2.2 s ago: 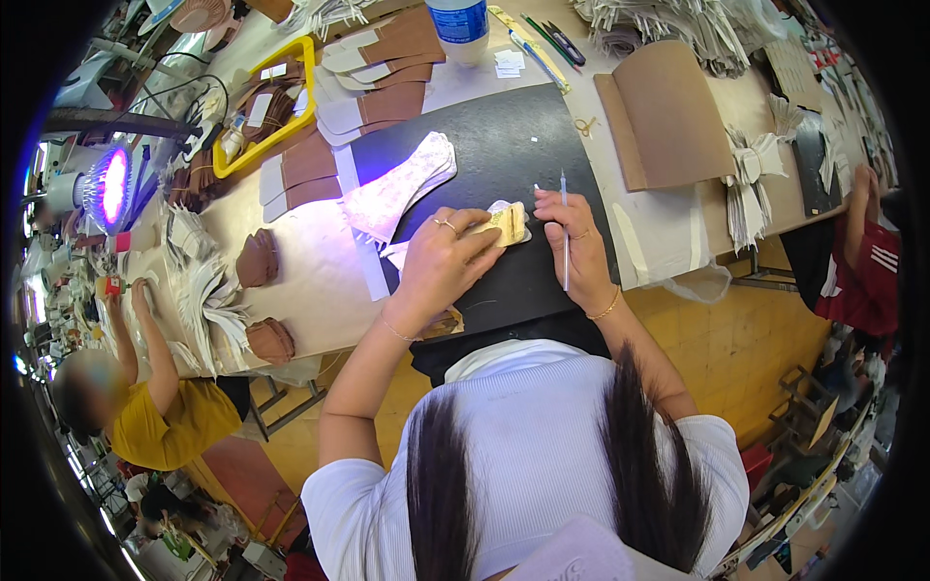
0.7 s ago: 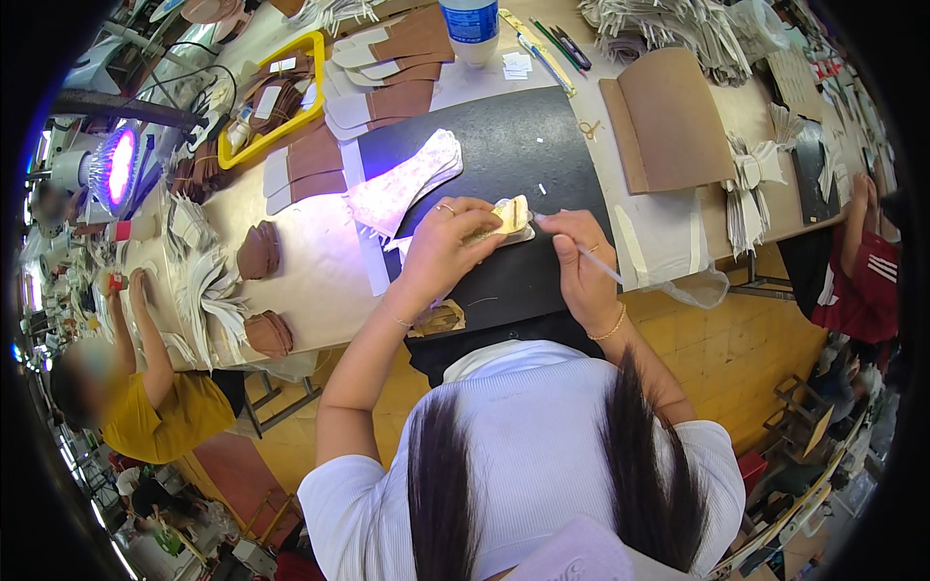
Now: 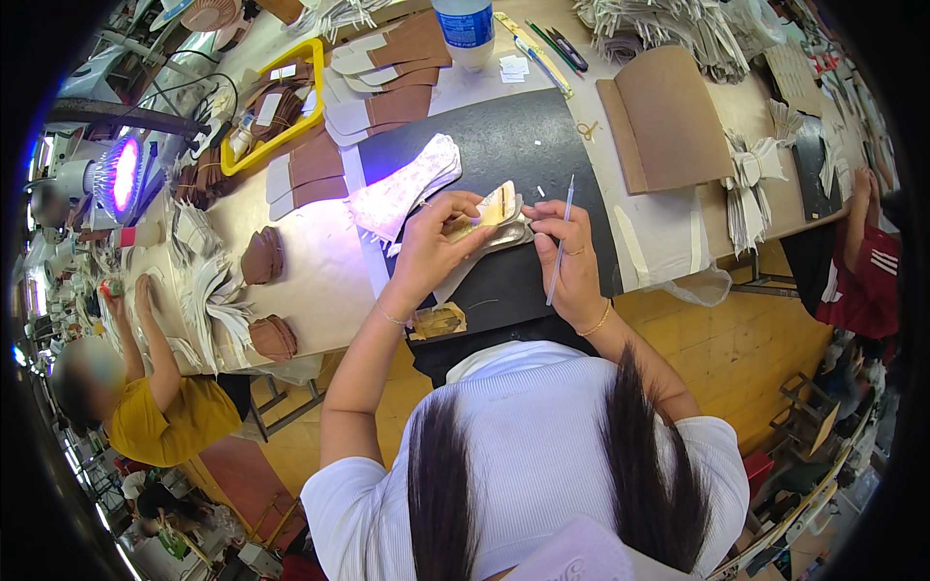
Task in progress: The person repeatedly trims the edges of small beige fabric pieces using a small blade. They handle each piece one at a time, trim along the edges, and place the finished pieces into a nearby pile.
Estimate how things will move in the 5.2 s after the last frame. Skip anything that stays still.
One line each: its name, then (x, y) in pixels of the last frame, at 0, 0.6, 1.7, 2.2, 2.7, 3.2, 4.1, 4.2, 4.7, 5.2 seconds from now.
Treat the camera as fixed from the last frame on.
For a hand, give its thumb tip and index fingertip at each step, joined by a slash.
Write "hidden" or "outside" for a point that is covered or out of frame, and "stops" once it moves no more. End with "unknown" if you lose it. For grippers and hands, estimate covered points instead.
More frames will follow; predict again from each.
thin silver pen-like tool: (561, 240) (543, 246) (568, 242) (575, 233) (578, 232) (579, 234) (553, 225) (542, 234) (573, 249) (547, 270)
yellow slotted template: (487, 211) (488, 222) (433, 164) (426, 167) (413, 175) (494, 229) (495, 230) (495, 229) (501, 228) (435, 212)
beige flared fabric piece: (459, 232) (463, 233) (405, 173) (408, 178) (403, 185) stops
beige flared fabric piece: hidden hidden (461, 246) (461, 246) (461, 246) (461, 246) (461, 246) (461, 246) (461, 246) (406, 223)
left hand: (488, 232)/(474, 216) (496, 242)/(484, 219) (437, 166)/(425, 150) (432, 186)/(423, 170) (422, 196)/(415, 180) (491, 251)/(491, 237) (495, 251)/(495, 239) (495, 250)/(495, 238) (493, 250)/(489, 232) (433, 243)/(424, 220)
right hand: (531, 236)/(536, 224) (514, 250)/(519, 237) (537, 239)/(541, 230) (552, 227)/(546, 218) (552, 223)/(552, 214) (554, 223)/(552, 216) (519, 217)/(524, 215) (514, 220)/(521, 219) (538, 231)/(535, 226) (519, 253)/(519, 235)

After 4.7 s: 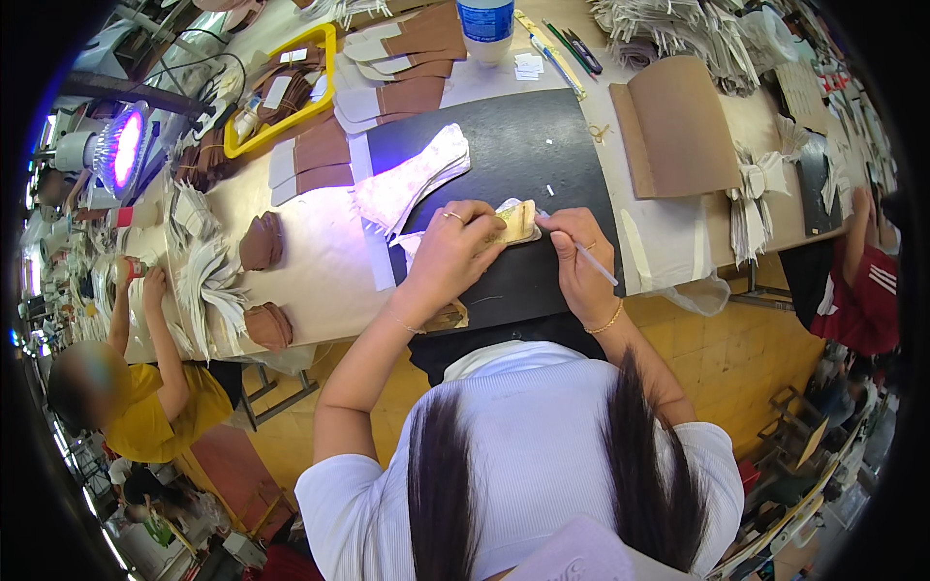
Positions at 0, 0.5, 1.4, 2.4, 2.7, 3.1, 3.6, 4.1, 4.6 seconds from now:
thin silver pen-like tool: (580, 250) (553, 269) (577, 237) (554, 213) (532, 247) (574, 262) (551, 262) (590, 238) (593, 233)
yellow slotted template: (507, 225) (443, 204) (503, 219) (501, 223) (499, 223) (499, 213) (384, 173) (470, 203) (494, 232)
beige flared fabric piece: (465, 241) (412, 214) (410, 177) (410, 177) (410, 177) (410, 177) hidden hidden hidden
beige flared fabric piece: hidden (468, 237) (468, 237) (468, 237) (468, 237) (467, 229) (415, 175) stops
left hand: (498, 247)/(496, 228) (439, 236)/(432, 212) (496, 243)/(496, 226) (498, 245)/(499, 231) (497, 245)/(497, 232) (491, 236)/(485, 215) (383, 199)/(370, 188) (454, 224)/(456, 206) (486, 256)/(483, 230)
right hand: (546, 230)/(543, 225) (525, 250)/(526, 232) (557, 223)/(551, 205) (524, 208)/(530, 209) (514, 235)/(521, 232) (537, 247)/(539, 236) (523, 249)/(524, 235) (568, 226)/(559, 216) (576, 222)/(565, 213)

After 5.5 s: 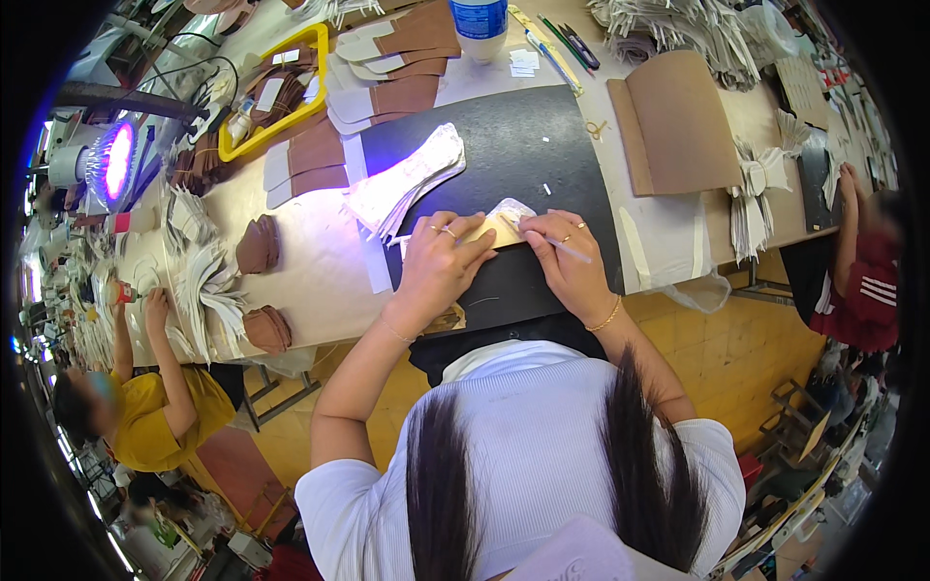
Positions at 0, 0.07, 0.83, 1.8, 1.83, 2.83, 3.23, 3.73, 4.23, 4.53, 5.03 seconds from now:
thin silver pen-like tool: (558, 244) (555, 244) (570, 235) (565, 262) (565, 263) (549, 241) (586, 233) (576, 230) (568, 236) (553, 234) (581, 245)
yellow slotted template: (493, 231) (491, 231) (495, 220) (492, 225) (492, 225) (395, 158) (449, 177) (497, 226) (497, 225) (494, 225) (503, 222)
beige flared fabric piece: (462, 243) (462, 243) (462, 243) (463, 236) (463, 236) (407, 169) stops
left hand: (487, 257)/(488, 237) (489, 256)/(489, 235) (484, 242)/(483, 222) (482, 247)/(477, 220) (482, 248)/(477, 221) (392, 186)/(377, 159) (451, 205)/(433, 177) (493, 250)/(491, 231) (496, 249)/(494, 230) stops
right hand: (532, 230)/(526, 226) (526, 233)/(522, 225) (544, 223)/(537, 220) (535, 246)/(531, 231) (533, 248)/(530, 232) (527, 232)/(516, 215) (564, 219)/(553, 208) (557, 218)/(547, 208) (541, 222)/(534, 214) (522, 226)/(519, 219) (544, 231)/(540, 225)

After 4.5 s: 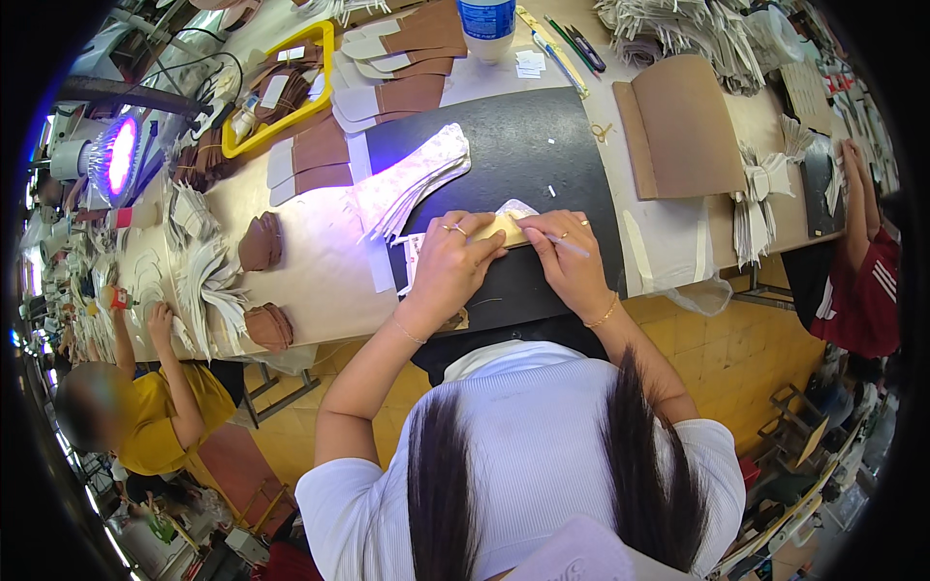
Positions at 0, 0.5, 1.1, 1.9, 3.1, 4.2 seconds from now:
thin silver pen-like tool: (558, 241) (586, 253) (543, 283) (537, 276) (581, 252) (578, 253)
yellow slotted template: (498, 231) (508, 228) (496, 222) (414, 183) (504, 232) (504, 231)
beige flared fabric piece: (466, 244) (466, 244) (467, 234) (412, 172) stops
left hand: (500, 253)/(500, 238) (499, 248)/(496, 233) (493, 238)/(485, 214) (416, 213)/(400, 187) (499, 253)/(497, 234) (500, 249)/(498, 233)
right hand: (527, 233)/(524, 225) (549, 238)/(545, 232) (519, 282)/(513, 264) (514, 276)/(513, 261) (565, 241)/(552, 228) (548, 242)/(542, 237)

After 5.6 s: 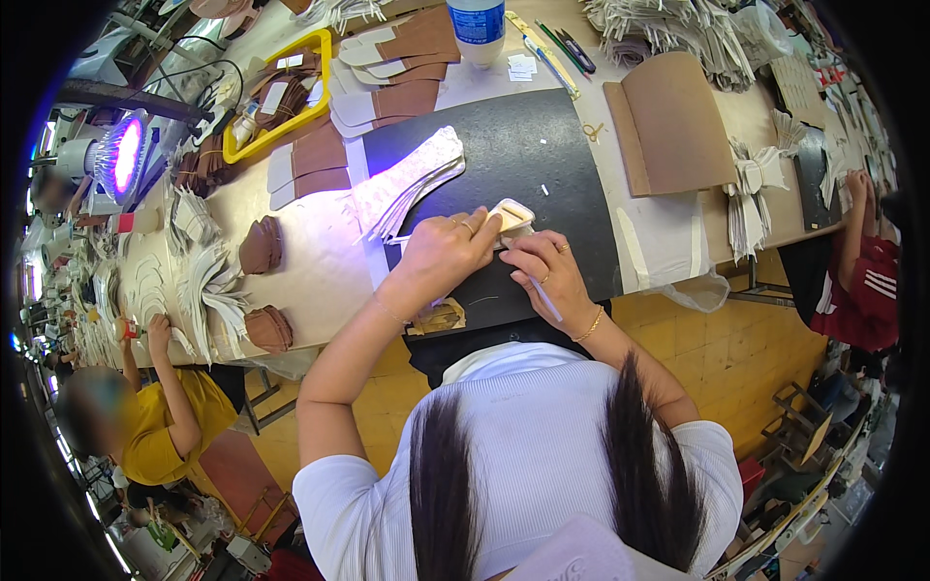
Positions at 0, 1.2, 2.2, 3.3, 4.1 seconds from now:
thin silver pen-like tool: (533, 282) (534, 279) (571, 241) (542, 246) (549, 285)
yellow slotted template: (498, 222) (429, 154) (493, 232) (495, 232) (495, 225)
beige flared fabric piece: (468, 237) (406, 171) stops
left hand: (487, 243)/(492, 222) (418, 172)/(421, 154) (482, 256)/(483, 243) (488, 256)/(491, 242) (485, 241)/(486, 230)
right hand: (508, 275)/(504, 255) (507, 276)/(502, 256) (555, 238)/(541, 222) (523, 239)/(519, 229) (519, 279)/(514, 262)

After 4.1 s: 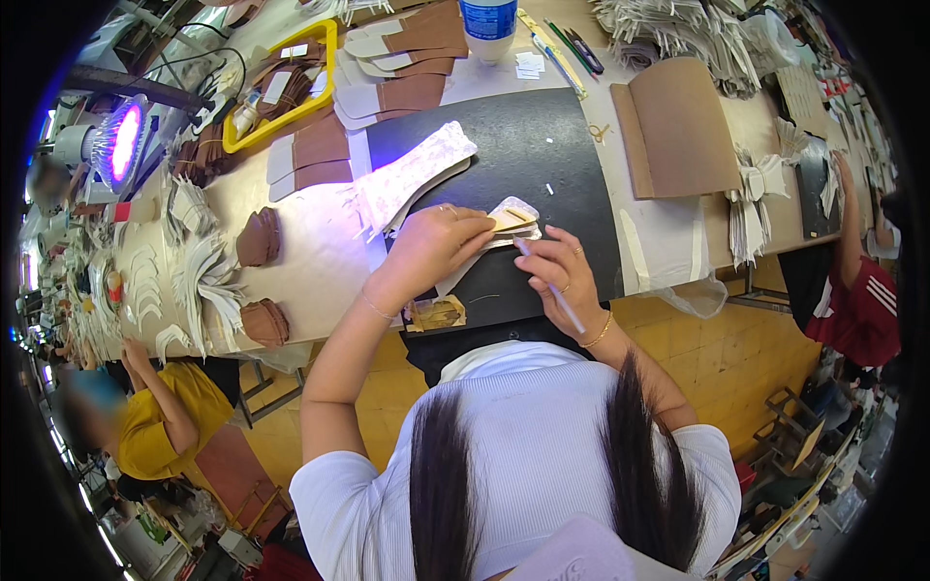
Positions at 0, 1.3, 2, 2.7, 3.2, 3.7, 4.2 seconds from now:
thin silver pen-like tool: (551, 285) (553, 272) (571, 253) (545, 257) (530, 256) (559, 255) (558, 250)
yellow slotted template: (498, 222) (425, 150) (493, 232) (489, 233) (486, 232) (493, 232) (476, 233)
beige flared fabric piece: (468, 234) (410, 167) stops
left hand: (488, 239)/(488, 227) (429, 177)/(421, 163) (481, 257)/(484, 241) (480, 257)/(485, 241) (482, 256)/(486, 241) (483, 253)/(485, 240) (463, 253)/(463, 242)
right hand: (520, 278)/(517, 261) (525, 259)/(523, 244) (550, 242)/(539, 228) (518, 245)/(513, 232) (510, 245)/(507, 232) (531, 239)/(531, 232) (534, 237)/(531, 231)

